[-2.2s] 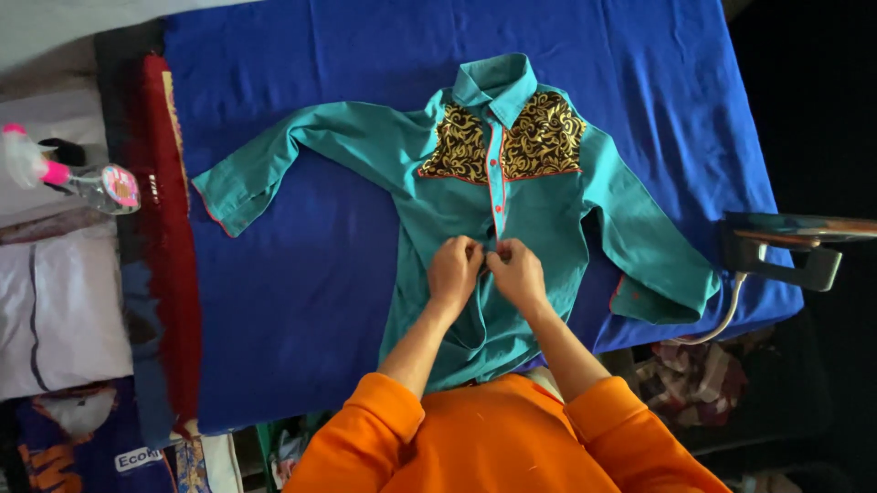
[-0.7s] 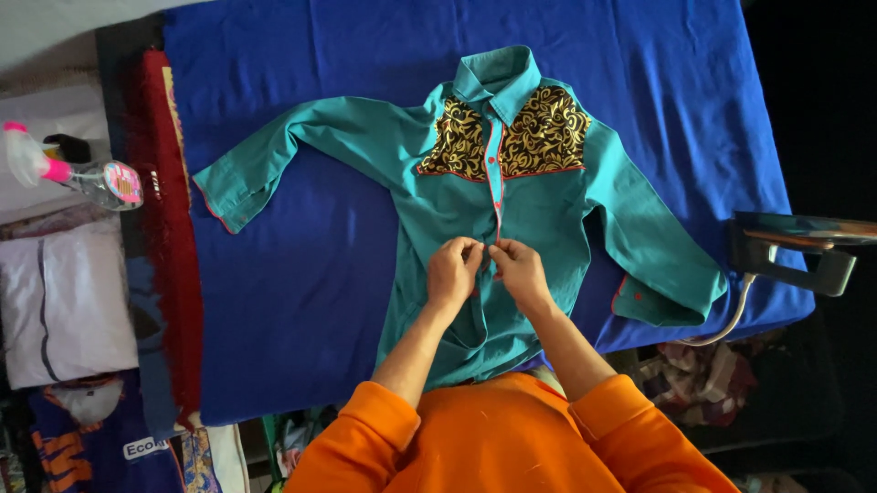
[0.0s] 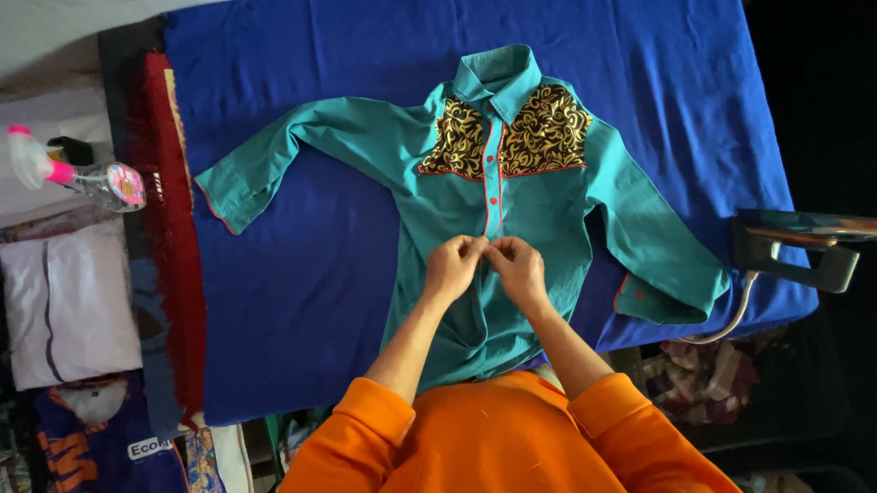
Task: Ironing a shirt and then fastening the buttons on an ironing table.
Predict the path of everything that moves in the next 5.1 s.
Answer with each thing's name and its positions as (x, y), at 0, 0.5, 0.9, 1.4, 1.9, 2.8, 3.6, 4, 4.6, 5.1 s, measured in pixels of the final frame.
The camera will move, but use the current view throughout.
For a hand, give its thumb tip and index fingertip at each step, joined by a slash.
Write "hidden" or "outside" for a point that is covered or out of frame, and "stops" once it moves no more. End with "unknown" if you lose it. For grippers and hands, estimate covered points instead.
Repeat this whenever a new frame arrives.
teal shirt with black and gold chest panels: (493, 216) (489, 216) (487, 218) (487, 219) (490, 217) (506, 232) (487, 219) (520, 239) (521, 232) (522, 231)
left hand: (484, 244)/(480, 251) (480, 243)/(479, 250) (478, 241)/(479, 248) (475, 240)/(476, 250) (477, 249)/(480, 240) (402, 343)/(388, 341) (382, 356)/(380, 356) (479, 430)/(474, 432) (514, 301)/(515, 288) (512, 295)/(512, 296)
right hand: (485, 252)/(489, 250) (482, 255)/(485, 251) (478, 255)/(484, 249) (479, 252)/(484, 249) (491, 241)/(489, 241) (541, 361)/(528, 351) (498, 332)/(496, 330) (596, 362)/(607, 352) (527, 309)/(545, 297) (527, 299)/(532, 293)

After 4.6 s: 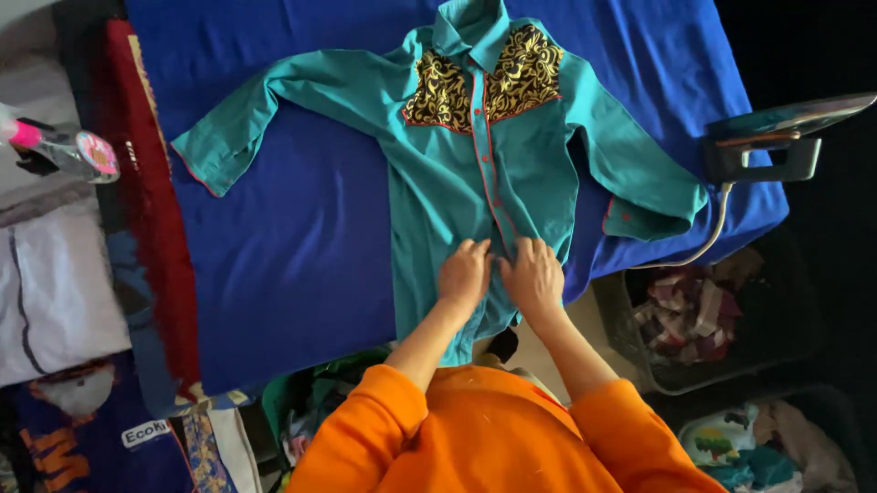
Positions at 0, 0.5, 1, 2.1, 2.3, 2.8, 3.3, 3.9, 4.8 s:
left hand: (490, 260)/(490, 247) (488, 254)/(488, 256) (494, 251)/(493, 250) (489, 239)/(488, 236) (477, 246)/(477, 232) (482, 289)/(478, 283) (479, 292)/(481, 289) (484, 285)/(484, 280) (478, 272)/(481, 272)
right hand: (502, 266)/(519, 252) (502, 255)/(507, 250) (500, 250)/(501, 248) (494, 241)/(494, 241) (507, 253)/(510, 248) (503, 294)/(514, 277) (494, 291)/(498, 287) (501, 285)/(495, 281) (490, 275)/(488, 278)

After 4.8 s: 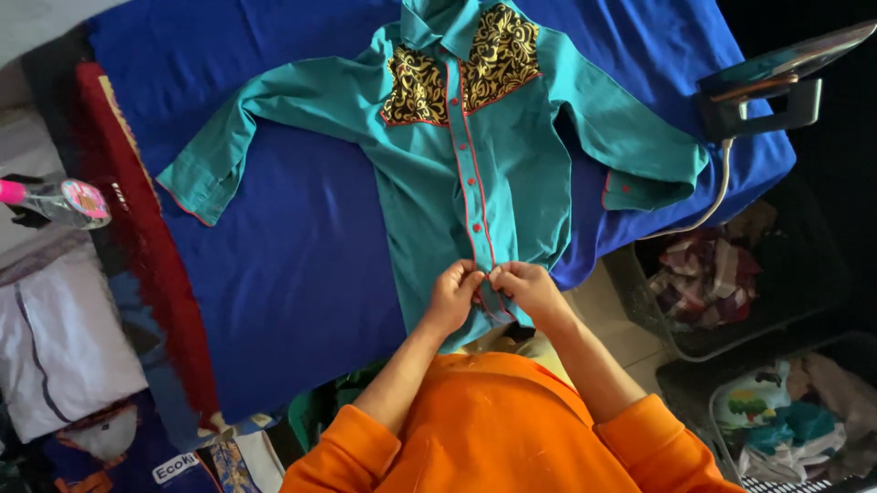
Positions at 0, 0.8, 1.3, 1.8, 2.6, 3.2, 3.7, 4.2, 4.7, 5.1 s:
teal shirt with black and gold chest panels: (471, 175) (481, 168) (478, 160) (469, 147) (429, 138) (411, 134) outside outside (345, 101) (343, 145)
left hand: (481, 274)/(484, 274) (412, 229)/(394, 225) (321, 124)/(303, 83) (266, 116)/(247, 117) (303, 314)/(306, 321) (266, 322)/(271, 325) outside (56, 272)/(57, 257) (368, 338)/(332, 331) (311, 440)/(298, 433)
right hand: (493, 277)/(491, 280) (520, 268)/(521, 256) (522, 283)/(547, 256) (564, 234)/(558, 226) (520, 168)/(529, 170) (565, 97)/(557, 102) outside unknown

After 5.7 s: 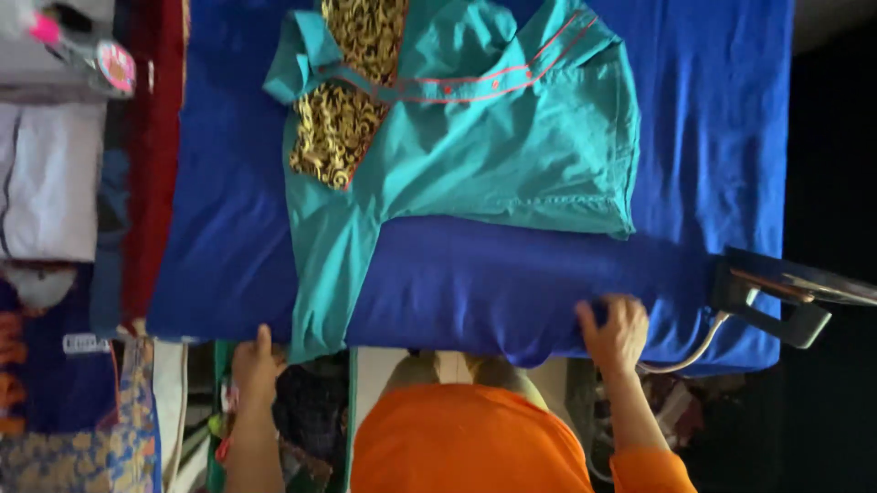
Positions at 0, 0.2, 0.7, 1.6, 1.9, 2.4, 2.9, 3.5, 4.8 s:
teal shirt with black and gold chest panels: (452, 123) (452, 123) (452, 123) (486, 147) (496, 183) (494, 165) (496, 165) (514, 123) (501, 136)
left hand: (261, 329)/(270, 343) (260, 329)/(270, 342) (321, 283)/(297, 290) (307, 335)/(315, 334) (337, 391)/(336, 387) (306, 145)/(291, 145) (267, 138)/(261, 145) (378, 84)/(358, 42) outside
right hand: (580, 308)/(603, 300) (587, 324)/(599, 328) (641, 199)/(654, 196) (654, 260)/(659, 261) (651, 310)/(655, 311) (654, 193)/(667, 170) (667, 187)/(676, 180) (683, 171)/(696, 172) (709, 90)/(707, 92)

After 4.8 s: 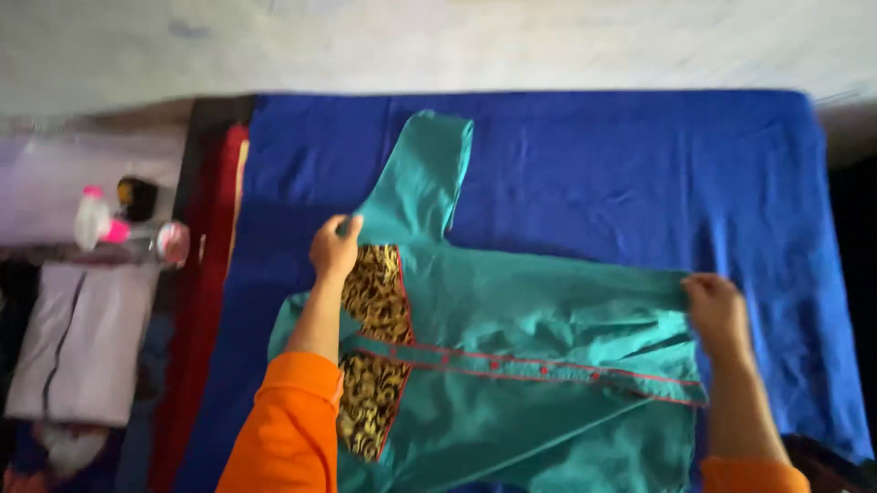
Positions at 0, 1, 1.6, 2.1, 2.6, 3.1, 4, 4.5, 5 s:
teal shirt with black and gold chest panels: (493, 363) (490, 338) (484, 346) (483, 348) (487, 348) (481, 350) (491, 377) (490, 375) (476, 389)
left hand: (360, 218)/(347, 223) (386, 107)/(372, 114) (366, 143)/(363, 142) (382, 138)/(393, 125) (409, 237)/(407, 209) (356, 182)/(350, 187) (529, 335)/(533, 320) outside outside
right hand: (691, 283)/(690, 282) (674, 275)/(673, 278) (668, 261)/(664, 258) (662, 264)/(659, 266) (664, 263)/(662, 273) (653, 246)/(658, 250) (661, 465)/(680, 467) outside outside

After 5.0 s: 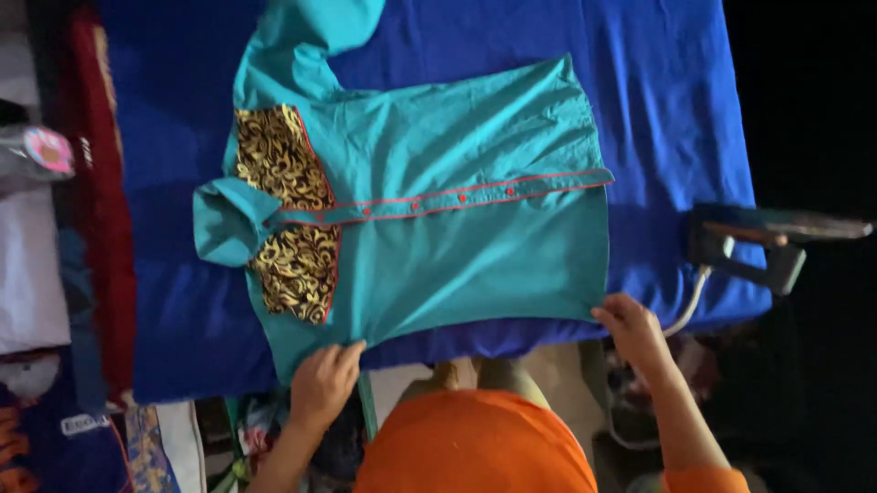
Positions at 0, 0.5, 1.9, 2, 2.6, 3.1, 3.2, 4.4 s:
teal shirt with black and gold chest panels: (414, 208) (419, 203) (413, 230) (413, 225) (416, 226) (412, 226) (408, 226) (400, 219)
left hand: (351, 363)/(359, 345) (388, 353)/(388, 333) (414, 351)/(422, 357) (426, 344)/(437, 353) (431, 342)/(441, 357) (445, 344)/(451, 358) (460, 340)/(465, 353) (550, 326)/(552, 336)
right hand: (602, 317)/(606, 311) (598, 326)/(606, 321) (385, 89)/(397, 84) (417, 108)/(425, 97) (417, 104)/(420, 103) (431, 99)/(438, 90) (449, 108)/(453, 94) (542, 73)/(539, 70)

